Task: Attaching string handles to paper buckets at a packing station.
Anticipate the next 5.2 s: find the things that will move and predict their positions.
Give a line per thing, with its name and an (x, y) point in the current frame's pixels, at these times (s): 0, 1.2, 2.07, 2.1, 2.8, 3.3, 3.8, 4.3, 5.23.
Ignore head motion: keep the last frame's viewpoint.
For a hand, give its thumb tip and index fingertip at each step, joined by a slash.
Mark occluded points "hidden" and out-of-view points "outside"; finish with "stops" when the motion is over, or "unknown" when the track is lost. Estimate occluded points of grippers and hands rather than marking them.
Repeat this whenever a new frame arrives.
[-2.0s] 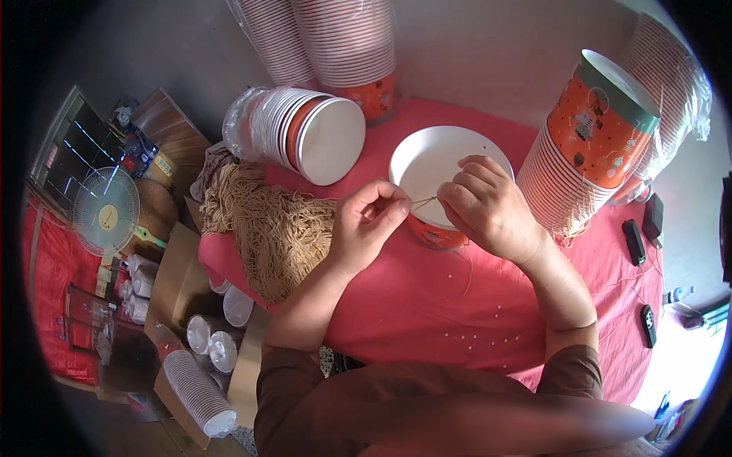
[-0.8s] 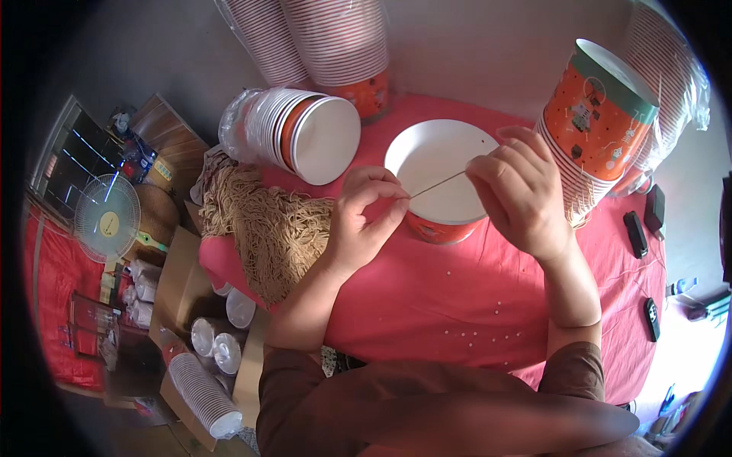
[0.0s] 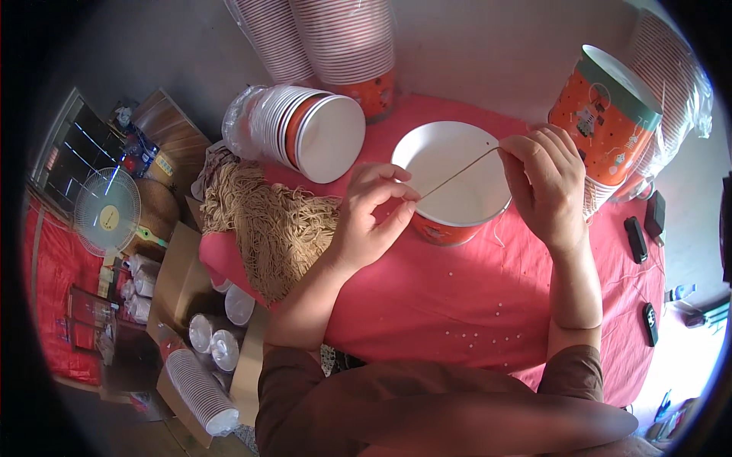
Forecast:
orange paper bucket with white interior: (451, 182) (452, 181) (447, 215) (447, 215) (447, 215) (447, 215) (447, 215) (443, 213) (453, 176)
tan string handle: (460, 173) (463, 173) (496, 181) (495, 180) (453, 183) (436, 204) (428, 202) (435, 208) (455, 172)
left hand: (412, 204)/(411, 197) (439, 235)/(442, 220) (372, 166)/(374, 163) (373, 170)/(375, 165) (404, 219)/(406, 218) (401, 204)/(396, 200) (422, 226)/(421, 219) (450, 277)/(443, 260) (432, 245)/(440, 238)
right hand: (504, 152)/(509, 143) (507, 157)/(510, 150) (562, 191)/(550, 171) (557, 192)/(544, 172) (528, 151)/(526, 144) (500, 163)/(500, 155) (439, 243)/(429, 218) (465, 200)/(464, 193) (468, 230)/(468, 225)

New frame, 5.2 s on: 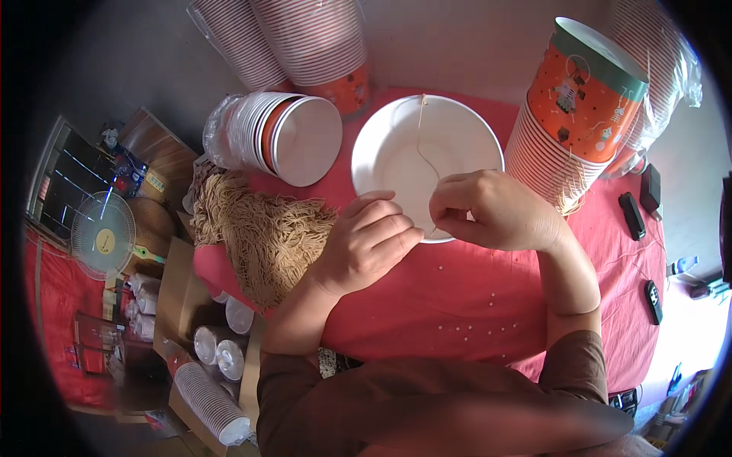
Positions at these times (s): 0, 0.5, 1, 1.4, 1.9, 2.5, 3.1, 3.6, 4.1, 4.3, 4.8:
tan string handle: (429, 163) (428, 157) (427, 158) (428, 161) (440, 165) (441, 155) (420, 182) (397, 170) (390, 170) stops
left hand: (413, 241)/(419, 233) (412, 246)/(422, 236) (411, 247)/(422, 238) (412, 244)/(422, 238) (406, 224)/(410, 215) (407, 221)/(397, 214) (347, 163)/(351, 166) (379, 159)/(376, 152) (386, 177)/(390, 174) (393, 183)/(397, 180) (366, 169)/(376, 172)
right hand: (448, 223)/(447, 218) (447, 228)/(454, 225) (449, 227)/(450, 223) (440, 233)/(446, 228) (431, 240)/(428, 222) (425, 221)/(424, 210) (449, 168)/(443, 158) (409, 160)/(395, 151) (394, 169)/(379, 157) (394, 168)/(380, 153) (392, 176)/(384, 162)

